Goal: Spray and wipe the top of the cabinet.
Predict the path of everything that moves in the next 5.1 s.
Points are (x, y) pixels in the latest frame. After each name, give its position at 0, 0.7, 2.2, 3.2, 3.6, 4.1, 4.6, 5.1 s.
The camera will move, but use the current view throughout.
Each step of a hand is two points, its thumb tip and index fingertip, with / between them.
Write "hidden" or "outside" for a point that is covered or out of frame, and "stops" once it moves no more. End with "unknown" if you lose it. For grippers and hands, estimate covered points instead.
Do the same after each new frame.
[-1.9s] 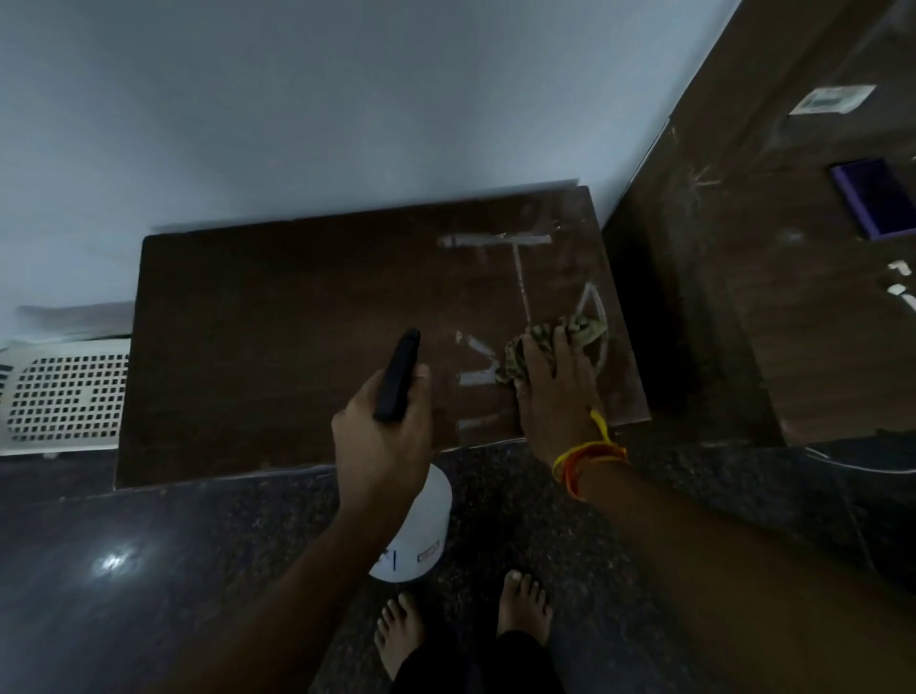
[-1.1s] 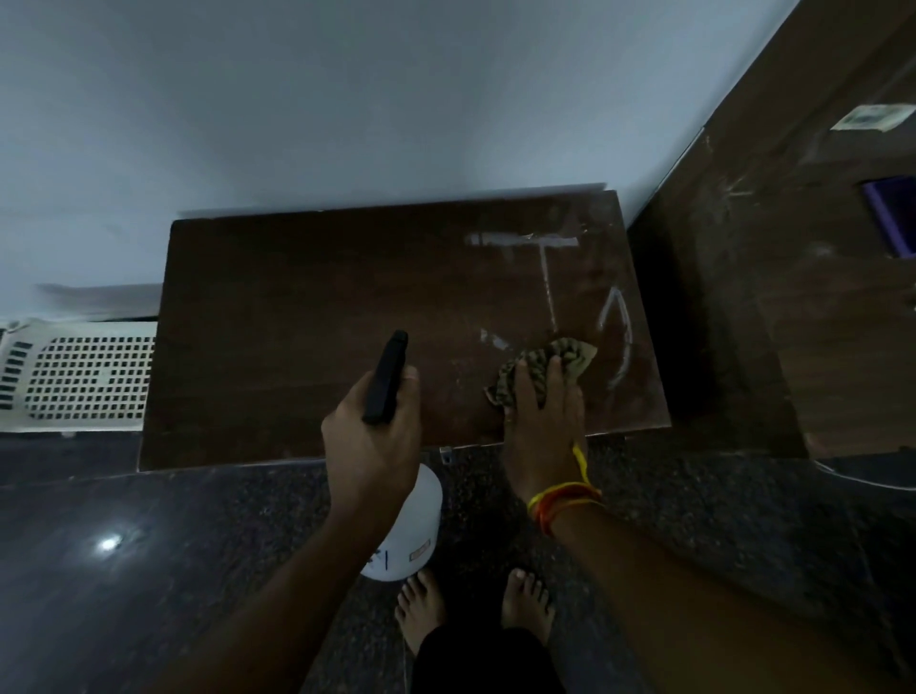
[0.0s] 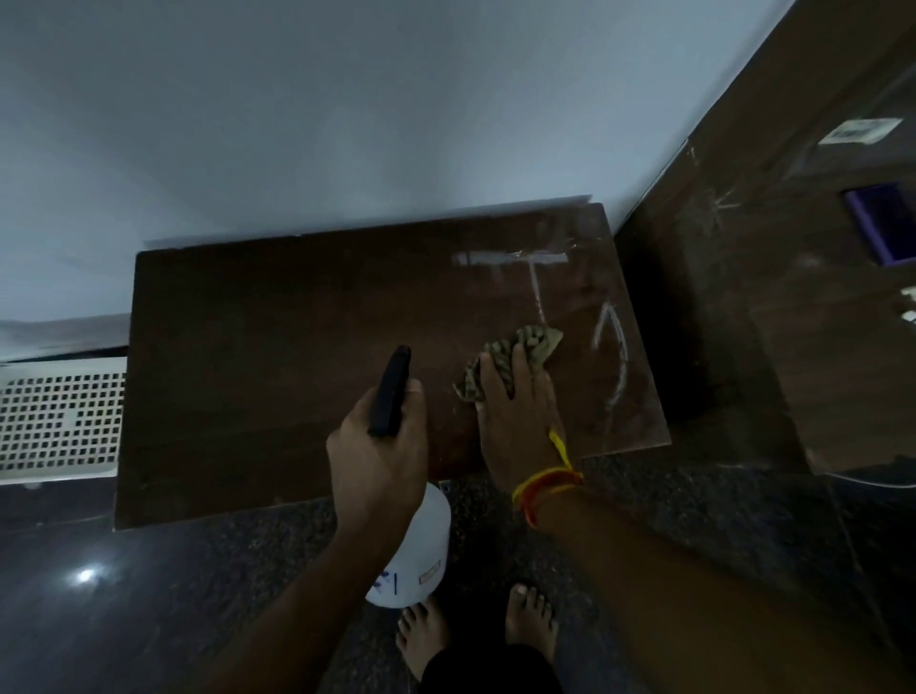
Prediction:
white spray bottle with black trigger head: (419, 547) (380, 487) (400, 380) (398, 412) (426, 417) (455, 451) (443, 544) (504, 553)
olive checked cloth: (508, 358) (489, 346) (460, 227) (499, 208) (512, 211) (548, 295) (507, 369) (537, 381)
left hand: (418, 378)/(424, 408) (378, 317)/(386, 350) (378, 240)/(389, 275) (380, 269)/(390, 297) (407, 271)/(418, 295) (437, 290)/(447, 320) (434, 362)/(442, 400) (494, 375)/(502, 414)
right hand: (479, 404)/(487, 352) (464, 395)/(469, 341) (442, 263)/(446, 222) (490, 237)/(492, 195) (501, 243)/(502, 203) (531, 343)/(534, 300) (484, 422)/(490, 372) (523, 430)/(521, 381)

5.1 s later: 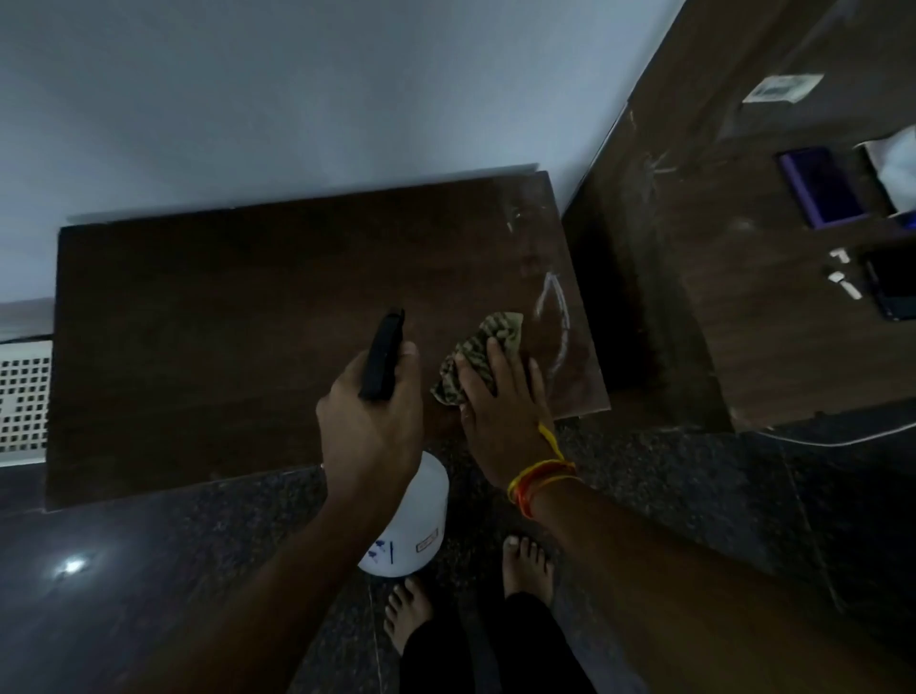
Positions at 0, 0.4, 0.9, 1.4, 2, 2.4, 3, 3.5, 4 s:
white spray bottle with black trigger head: (415, 515) (421, 508) (446, 518) (459, 506) (495, 475) (504, 434) (495, 396) (476, 365) (442, 358)
olive checked cloth: (478, 352) (483, 345) (527, 338) (560, 339) (568, 332) (548, 280) (537, 234) (525, 193) (522, 173)
left hand: (408, 341)/(416, 380) (393, 340)/(404, 374) (414, 352)/(427, 388) (428, 345)/(441, 379) (463, 315)/(474, 348) (469, 275)/(479, 309) (463, 242)/(473, 274) (448, 220)/(458, 254) (410, 216)/(422, 248)
right hand: (465, 401)/(462, 353) (470, 393)/(467, 345) (508, 389)/(509, 337) (540, 384)/(545, 334) (547, 372)/(550, 323) (531, 319)/(533, 273) (521, 269)/(525, 224) (508, 229)/(511, 184) (503, 201)/(510, 162)

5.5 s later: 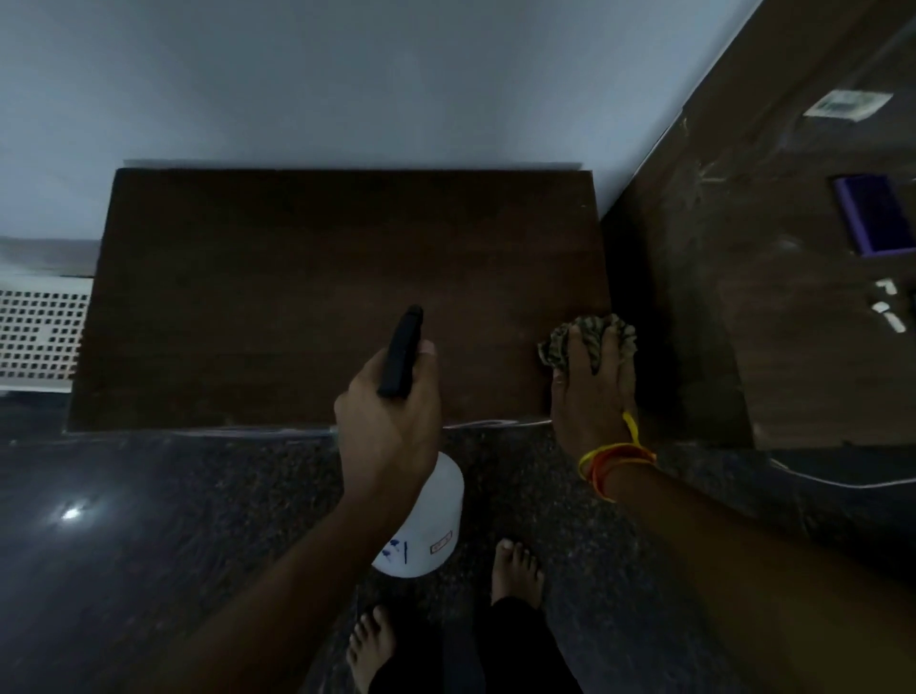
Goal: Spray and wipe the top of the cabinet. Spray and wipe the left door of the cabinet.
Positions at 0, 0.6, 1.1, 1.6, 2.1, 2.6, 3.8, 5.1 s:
white spray bottle with black trigger head: (429, 515) (219, 624) (137, 622) (254, 647) (394, 666) (372, 612) (326, 620) (240, 636)
olive checked cloth: (588, 338) (455, 370) (288, 371) (445, 366) (512, 368) (506, 375) (422, 431) (324, 488)
left hand: (426, 336)/(435, 374) (223, 425)/(234, 463) (141, 436)/(157, 472) (256, 455)/(262, 496) (371, 492)/(385, 528) (350, 500)/(362, 516) (293, 545)/(306, 565) (183, 569)/(204, 588)
right hand: (559, 376)/(577, 332) (417, 407)/(436, 358) (256, 421)/(264, 362) (423, 407)/(427, 357) (489, 404)/(495, 359) (479, 393)/(493, 364) (434, 452)/(430, 415) (336, 505)/(325, 478)

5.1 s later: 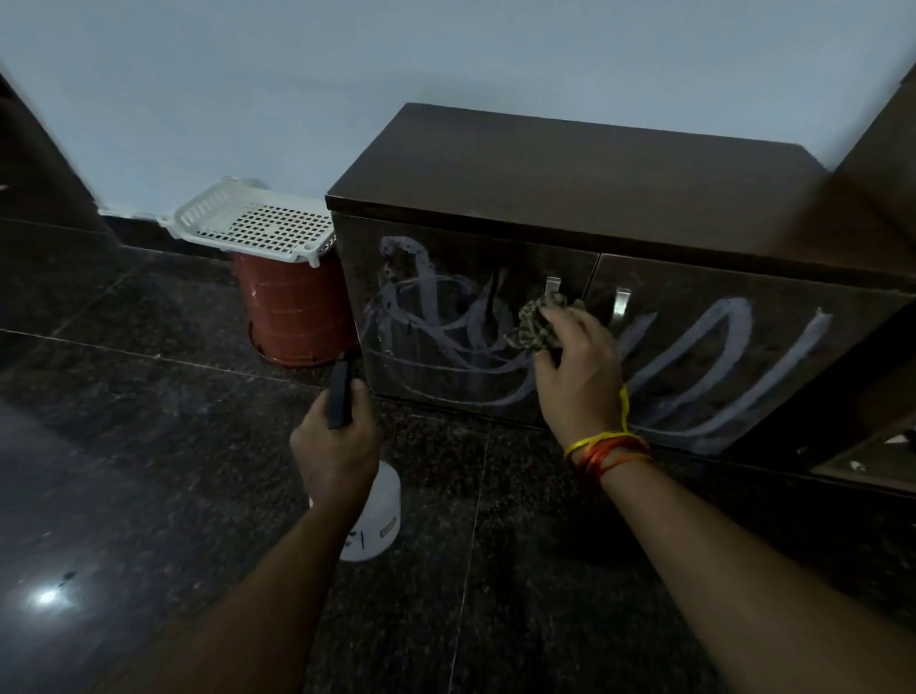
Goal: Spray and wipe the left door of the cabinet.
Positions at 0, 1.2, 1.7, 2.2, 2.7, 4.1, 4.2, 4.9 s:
white spray bottle with black trigger head: (375, 511) (458, 549) (449, 500) (418, 424) (398, 418) (358, 408) (350, 407) (333, 412)
olive checked cloth: (541, 322) (552, 377) (534, 389) (492, 318) (493, 281) (454, 250) (456, 251) (365, 230)
left hand: (355, 381)/(363, 418) (472, 424)/(467, 461) (434, 396)/(441, 421) (416, 324)/(417, 353) (393, 322)/(402, 335) (354, 320)/(361, 333) (348, 320)/(356, 326) (326, 327)/(330, 334)
right hand: (547, 351)/(546, 309) (549, 391)/(569, 361) (541, 381)/(538, 377) (504, 313)/(521, 324) (496, 278)/(521, 288) (453, 278)/(439, 249) (455, 276)/(443, 247) (363, 253)/(352, 232)

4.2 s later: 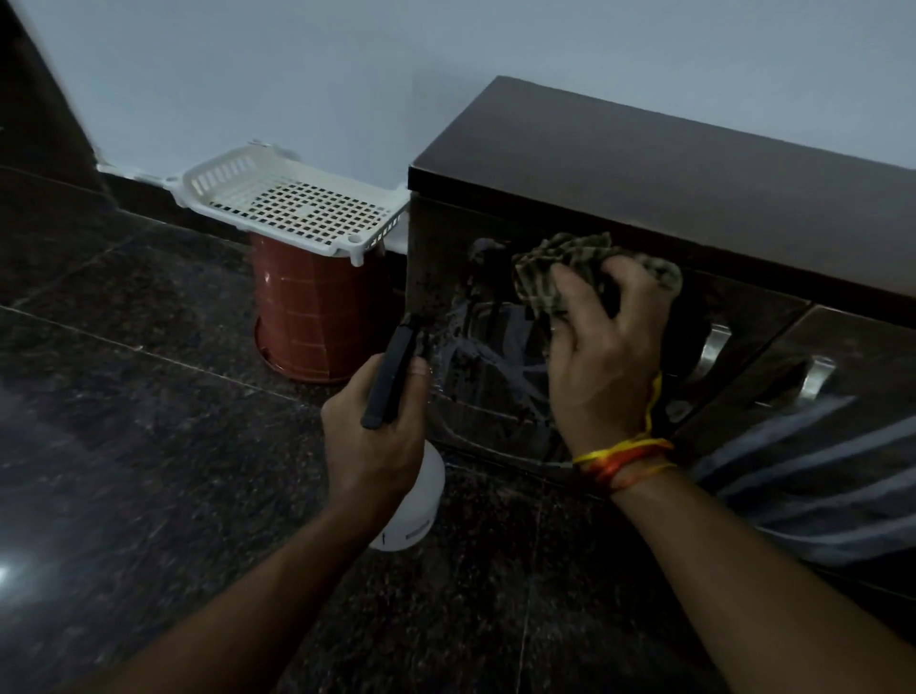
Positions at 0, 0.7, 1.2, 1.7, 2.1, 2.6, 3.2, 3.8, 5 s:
white spray bottle with black trigger head: (415, 498) (384, 497) (378, 495) (385, 496) (434, 500) (490, 502) (410, 488) (366, 487) (342, 509)
olive checked cloth: (587, 273) (457, 226) (577, 248) (478, 201) (684, 270) (798, 305) (549, 221) (443, 290) (423, 362)
left hand: (424, 357)/(437, 369) (381, 359)/(395, 375) (384, 360)/(396, 376) (382, 361)/(391, 391) (445, 354)/(441, 392) (505, 363)/(510, 376) (411, 349)/(414, 382) (359, 348)/(369, 378) (340, 376)/(346, 404)
right hand: (578, 309)/(568, 265) (451, 258)/(437, 226) (573, 273)/(571, 209) (481, 229)/(458, 175) (697, 288)/(681, 221) (812, 332)/(820, 249) (555, 243)/(535, 213) (443, 330)/(424, 292) (425, 390)/(407, 360)

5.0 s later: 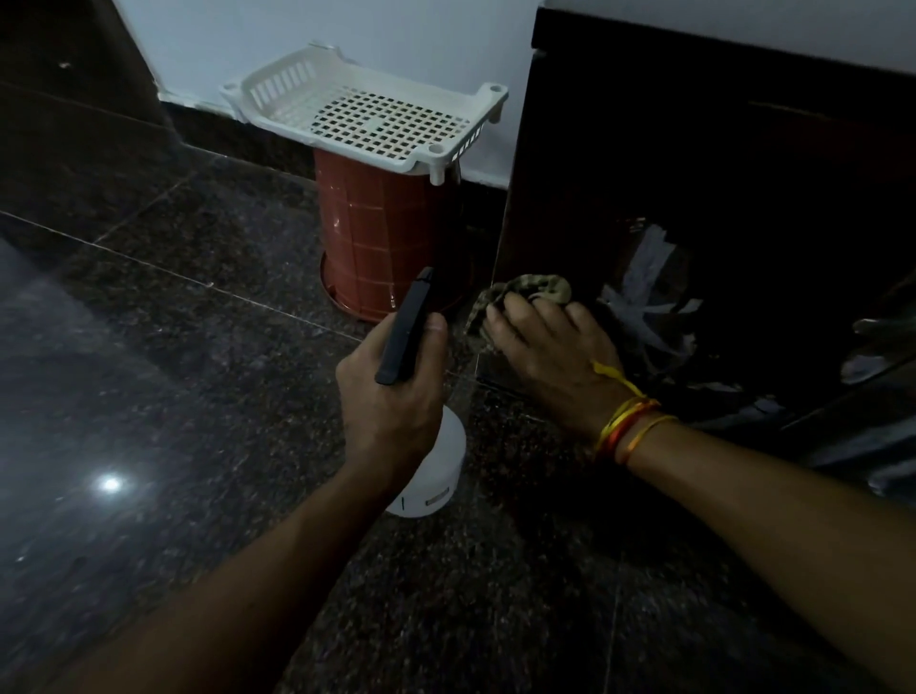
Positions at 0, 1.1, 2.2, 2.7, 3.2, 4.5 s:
white spray bottle with black trigger head: (435, 464) (434, 466) (456, 472) (462, 471) (491, 462) (539, 473)
olive checked cloth: (515, 301) (492, 341) (545, 388) (566, 332) (596, 297) (680, 208)
left hand: (432, 311)/(437, 344) (437, 325)/(437, 359) (463, 330)/(468, 363) (472, 327)/(483, 359) (505, 308)/(529, 327) (556, 316)/(559, 337)
right hand: (517, 333)/(496, 297) (484, 364)/(481, 341) (549, 407)/(537, 392) (577, 363)/(552, 328) (606, 326)/(577, 288) (688, 244)/(663, 180)

